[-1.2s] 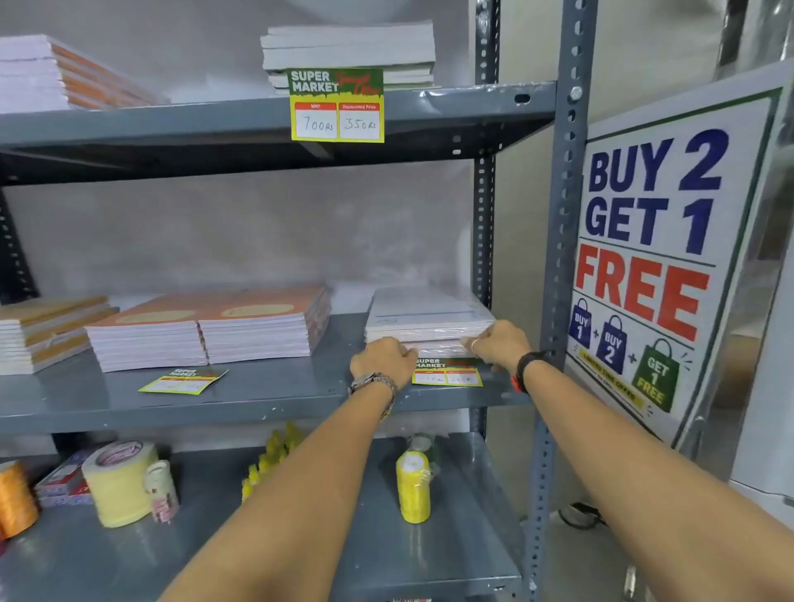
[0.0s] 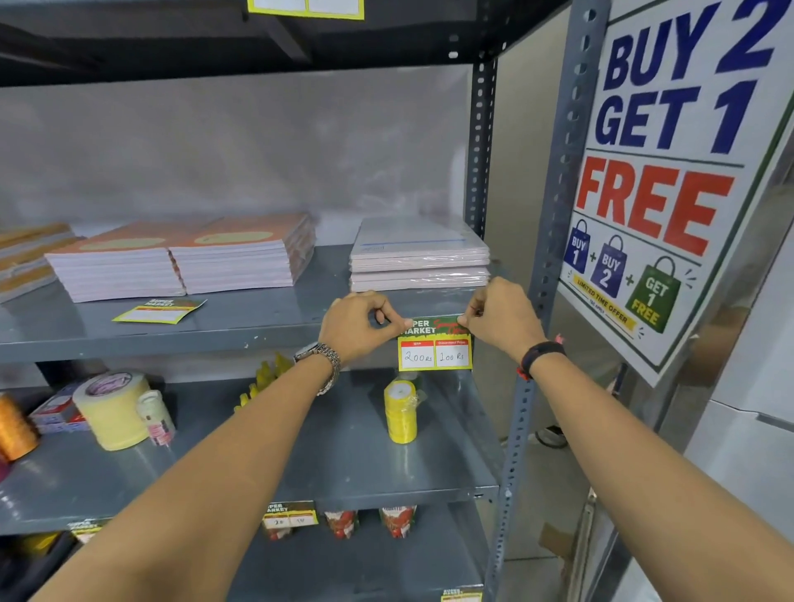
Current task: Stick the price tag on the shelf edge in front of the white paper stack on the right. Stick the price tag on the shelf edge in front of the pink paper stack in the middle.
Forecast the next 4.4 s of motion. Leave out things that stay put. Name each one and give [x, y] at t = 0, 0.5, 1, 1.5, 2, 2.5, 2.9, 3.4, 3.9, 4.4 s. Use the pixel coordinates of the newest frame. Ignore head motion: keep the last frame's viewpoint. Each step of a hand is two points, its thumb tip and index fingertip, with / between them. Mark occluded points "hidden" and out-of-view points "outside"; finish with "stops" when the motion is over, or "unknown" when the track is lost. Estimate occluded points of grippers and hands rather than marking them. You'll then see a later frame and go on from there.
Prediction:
yellow and green price tag (246/164): [160, 310] [160, 310] [160, 310] [160, 310] [160, 310] [160, 310] [145, 312] [92, 326] [115, 361] [105, 362]
left hand: [411, 321]/[394, 328] [413, 319]/[393, 327] [422, 321]/[424, 305] [423, 325]/[423, 308] [426, 316]/[426, 306] [161, 289]/[169, 281] [130, 295]/[144, 307] [95, 301]/[103, 305] [108, 343]/[108, 348] [98, 332]/[67, 347]
right hand: [464, 316]/[471, 323] [464, 315]/[474, 317] [441, 327]/[455, 302] [444, 330]/[453, 302] [447, 321]/[458, 304] [234, 311]/[266, 295] [179, 298]/[205, 303] [154, 301]/[140, 308] [163, 336]/[172, 343] [143, 336]/[181, 325]

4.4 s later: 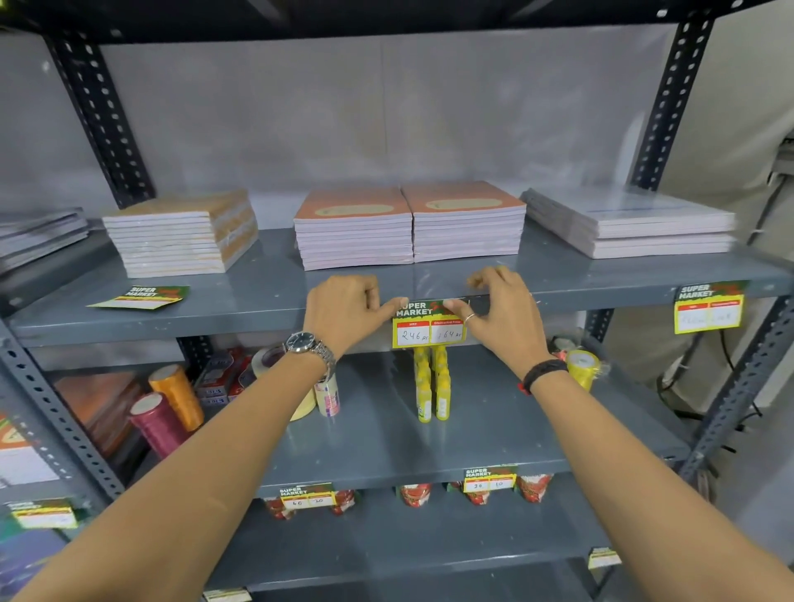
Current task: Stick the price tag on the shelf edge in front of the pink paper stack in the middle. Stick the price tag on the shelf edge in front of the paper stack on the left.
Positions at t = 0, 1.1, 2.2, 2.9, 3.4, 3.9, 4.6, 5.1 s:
yellow and green price tag (246/164): [429, 324] [432, 326] [412, 325] stops
yellow and green price tag (160/80): [140, 298] [140, 298] [148, 297] [134, 327] [133, 348] [131, 348] [150, 346] [142, 349]
left hand: [403, 296]/[370, 311] [421, 307]/[420, 293] [117, 267]/[130, 267] [93, 310]/[91, 304] [95, 331]/[85, 330] [93, 324]/[84, 318] [113, 322]/[132, 304] [116, 321]/[128, 311]
right hand: [448, 299]/[470, 289] [429, 309]/[459, 285] [165, 272]/[187, 275] [156, 296]/[169, 307] [159, 319]/[169, 324] [139, 327]/[168, 318] [180, 325]/[169, 298] [121, 319]/[166, 300]

